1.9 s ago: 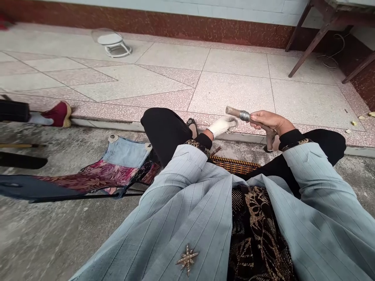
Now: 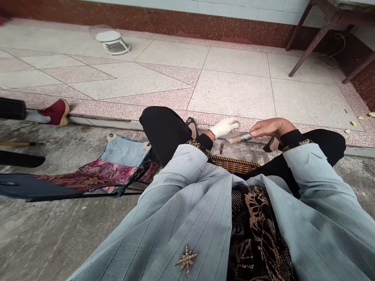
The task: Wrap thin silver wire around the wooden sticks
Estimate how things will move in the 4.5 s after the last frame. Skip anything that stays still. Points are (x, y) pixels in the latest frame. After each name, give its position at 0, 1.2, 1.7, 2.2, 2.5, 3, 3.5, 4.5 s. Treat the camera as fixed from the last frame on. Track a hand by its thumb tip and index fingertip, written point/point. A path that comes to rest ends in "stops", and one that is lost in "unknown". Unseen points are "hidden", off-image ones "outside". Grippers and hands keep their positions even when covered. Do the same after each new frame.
thick wooden stick with silver wire coil: (250, 136) (250, 137) (251, 121) (252, 131) (250, 135) (252, 124) (253, 119) (254, 114)
short thin dark stick with wire: (221, 148) (219, 147) (231, 141) (225, 146) (226, 137) (227, 145) (235, 140) hidden
right hand: (251, 136)/(258, 139) (250, 137)/(259, 139) (249, 123)/(256, 127) (254, 132)/(259, 136) (251, 136)/(260, 138) (249, 125)/(257, 128) (254, 118)/(254, 123) (250, 115)/(255, 120)

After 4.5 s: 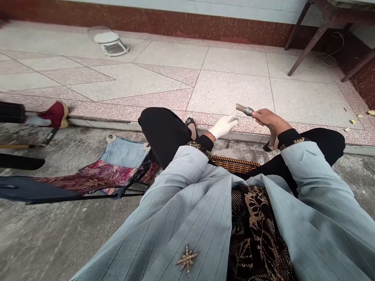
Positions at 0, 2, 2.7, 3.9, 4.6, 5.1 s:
thick wooden stick with silver wire coil: (253, 114) (254, 134) (249, 114) (246, 130) (250, 117) (253, 113)
right hand: (249, 114)/(254, 120) (253, 134)/(256, 138) (246, 114)/(247, 117) (248, 131)/(251, 134) (248, 118)/(252, 122) (251, 113)/(250, 116)

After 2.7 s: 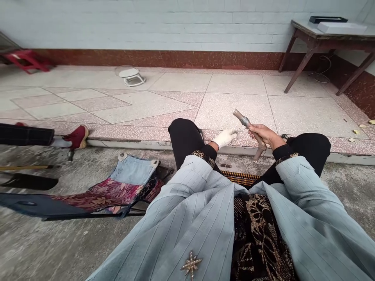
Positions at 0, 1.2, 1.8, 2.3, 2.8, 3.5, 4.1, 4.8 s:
thick wooden stick with silver wire coil: (250, 127) (248, 143) (251, 130) (253, 127) (253, 129) (250, 134) (249, 136) (249, 127)
short thin dark stick with wire: (226, 165) hidden (229, 162) (228, 165) (227, 166) (226, 160) (229, 159) (232, 158)
right hand: (247, 127)/(248, 130) (250, 143)/(253, 146) (249, 132)/(253, 135) (251, 126)/(251, 129) (252, 130)/(252, 134) (248, 136)/(254, 139) (251, 137)/(250, 141) (247, 127)/(250, 131)

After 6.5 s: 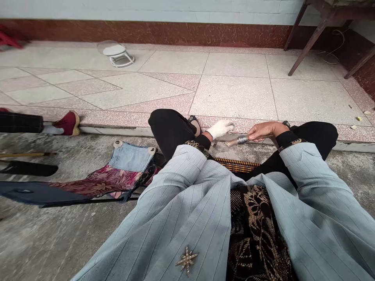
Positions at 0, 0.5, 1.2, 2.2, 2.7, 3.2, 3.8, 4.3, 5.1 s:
thick wooden stick with silver wire coil: (248, 138) (248, 118) (246, 138) (245, 131) (252, 114) (250, 123) (251, 116) (248, 127) (253, 115)
left hand: (232, 128)/(234, 130) (237, 128)/(236, 130) (234, 129)/(234, 131) (234, 125)/(235, 126) (234, 121)/(235, 122) (235, 125)/(235, 127) (238, 124)/(238, 128) (235, 126)/(237, 128) (238, 127)/(239, 131)
right hand: (249, 140)/(256, 141) (246, 120)/(252, 125) (248, 139)/(253, 141) (249, 135)/(246, 133) (251, 117)/(252, 118) (251, 123)/(252, 128) (250, 115)/(251, 119) (250, 124)/(250, 130) (253, 112)/(251, 118)

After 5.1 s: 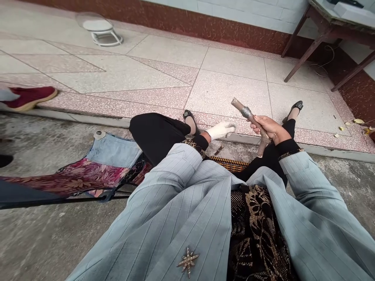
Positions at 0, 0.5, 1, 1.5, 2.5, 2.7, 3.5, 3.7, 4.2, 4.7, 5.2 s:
thick wooden stick with silver wire coil: (252, 119) (248, 142) (252, 118) (253, 126) (249, 126) (249, 136) (255, 121) (249, 138) (251, 123) (250, 136) (252, 123)
short thin dark stick with wire: (219, 151) (221, 150) (221, 147) (221, 151) (222, 152) (222, 152) (226, 152) (228, 150) (227, 152) (221, 153) (219, 150)
left hand: (236, 129)/(236, 133) (233, 127)/(234, 130) (238, 129)/(237, 134) (233, 128)/(234, 130) (238, 131)/(238, 134) (237, 129)/(238, 131) (234, 121)/(235, 125) (235, 121)/(235, 124) (239, 131)/(239, 135) (237, 125)/(235, 129) (240, 132)/(238, 137)
right hand: (253, 116)/(249, 121) (248, 143)/(255, 145) (252, 116)/(250, 122) (257, 127)/(252, 131) (252, 125)/(250, 130) (251, 136)/(254, 142) (257, 119)/(252, 125) (252, 139)/(258, 144) (248, 123)/(251, 127) (254, 136)/(253, 142) (249, 122)/(251, 128)

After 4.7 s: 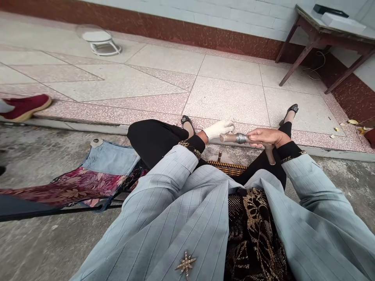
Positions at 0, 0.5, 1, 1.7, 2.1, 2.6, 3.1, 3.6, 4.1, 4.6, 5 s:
thick wooden stick with silver wire coil: (247, 139) (249, 127) (247, 140) (256, 106) (252, 134) (259, 103) (250, 115) (251, 105) (249, 91) (247, 88) (248, 88)
short thin dark stick with wire: (219, 157) (217, 154) (223, 157) (222, 149) (224, 142) (214, 134) (214, 128) (215, 122) (224, 109) (227, 111) (235, 110)
left hand: (234, 129)/(233, 133) (237, 136)/(235, 140) (236, 131)/(234, 135) (241, 117)/(241, 121) (240, 112)/(240, 116) (241, 116)/(240, 120) unknown
right hand: (251, 139)/(251, 145) (246, 125)/(249, 131) (250, 139)/(252, 145) (260, 99)/(252, 109) (254, 133)/(260, 137) (258, 100)/(256, 107) (252, 114)/(250, 121) (247, 108)/(255, 112) (248, 84)/(246, 93) (249, 81)/(244, 91) (250, 81)/(245, 92)

